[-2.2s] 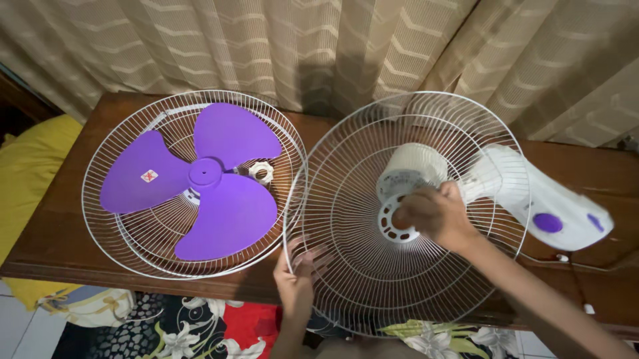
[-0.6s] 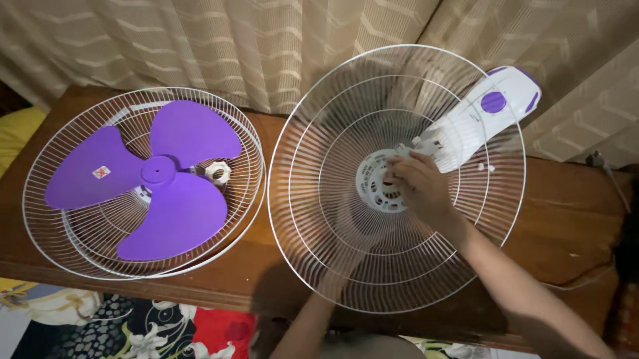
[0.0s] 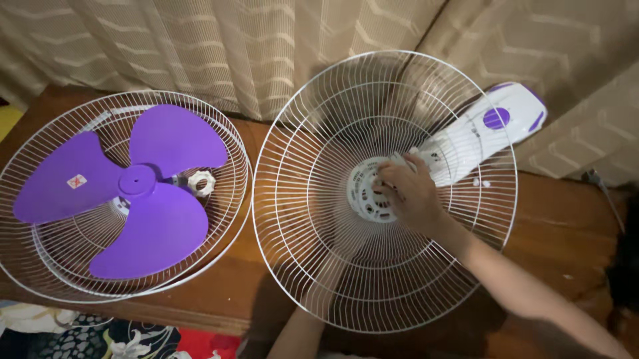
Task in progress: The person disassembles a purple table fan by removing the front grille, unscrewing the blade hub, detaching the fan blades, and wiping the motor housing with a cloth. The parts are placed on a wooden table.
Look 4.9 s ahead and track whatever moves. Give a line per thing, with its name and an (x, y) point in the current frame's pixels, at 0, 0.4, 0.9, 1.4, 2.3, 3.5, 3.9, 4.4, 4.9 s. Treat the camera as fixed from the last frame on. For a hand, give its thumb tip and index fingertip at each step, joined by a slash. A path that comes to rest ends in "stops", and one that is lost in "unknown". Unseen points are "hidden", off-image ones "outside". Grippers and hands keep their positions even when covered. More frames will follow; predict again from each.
white wire rear fan grille: (380, 190) (376, 188) (363, 196) (365, 190) (367, 190) (369, 195) stops
white and purple fan motor body: (454, 150) (454, 150) (442, 152) (436, 151) (437, 147) (439, 150) (444, 152) (446, 157) (449, 159)
right hand: (379, 186)/(382, 181) (375, 187)/(377, 179) (351, 203)/(340, 183) (361, 198)/(352, 181) (366, 220)/(342, 178) (368, 218)/(339, 186) (367, 215)/(338, 187) (361, 217)/(337, 177) (377, 211)/(355, 172)

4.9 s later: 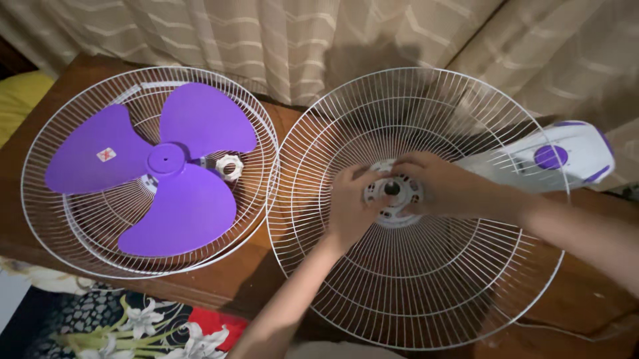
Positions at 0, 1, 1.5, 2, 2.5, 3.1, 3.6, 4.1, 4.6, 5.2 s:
white wire rear fan grille: (401, 199) (397, 187) (395, 191) (395, 201) stops
white and purple fan motor body: (494, 172) (464, 172) (461, 174) (488, 161) (482, 169) stops
white plastic lock nut: (230, 168) (230, 168) (227, 164) (335, 135) (388, 179) (386, 188) stops
left hand: (394, 202)/(384, 173) (395, 195)/(384, 175) (395, 205)/(383, 180) (392, 202)/(379, 178) (396, 210)/(377, 172) (389, 223)/(374, 173) (392, 226)/(376, 174) (394, 227)/(377, 176) (393, 227)/(377, 178) (386, 212)/(376, 177)
right hand: (407, 216)/(387, 173) (246, 168)/(204, 151) (226, 173)/(219, 165) (334, 167)/(331, 128) (390, 199)/(382, 155) (396, 206)/(372, 172) (391, 206)/(377, 177) (387, 217)/(377, 162) (404, 209)/(383, 167) (393, 210)/(383, 171)

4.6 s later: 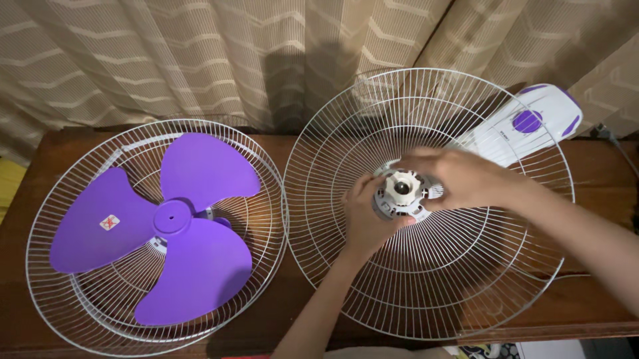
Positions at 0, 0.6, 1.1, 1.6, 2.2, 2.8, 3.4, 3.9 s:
left hand: (413, 224)/(384, 181) (403, 212)/(384, 181) (403, 216)/(384, 181) (398, 212)/(382, 178) (408, 222)/(385, 176) stops
right hand: (423, 205)/(391, 171) (411, 209)/(391, 174) (407, 212)/(396, 167) (406, 210)/(400, 173) (405, 214)/(399, 162) (414, 210)/(390, 172) stops

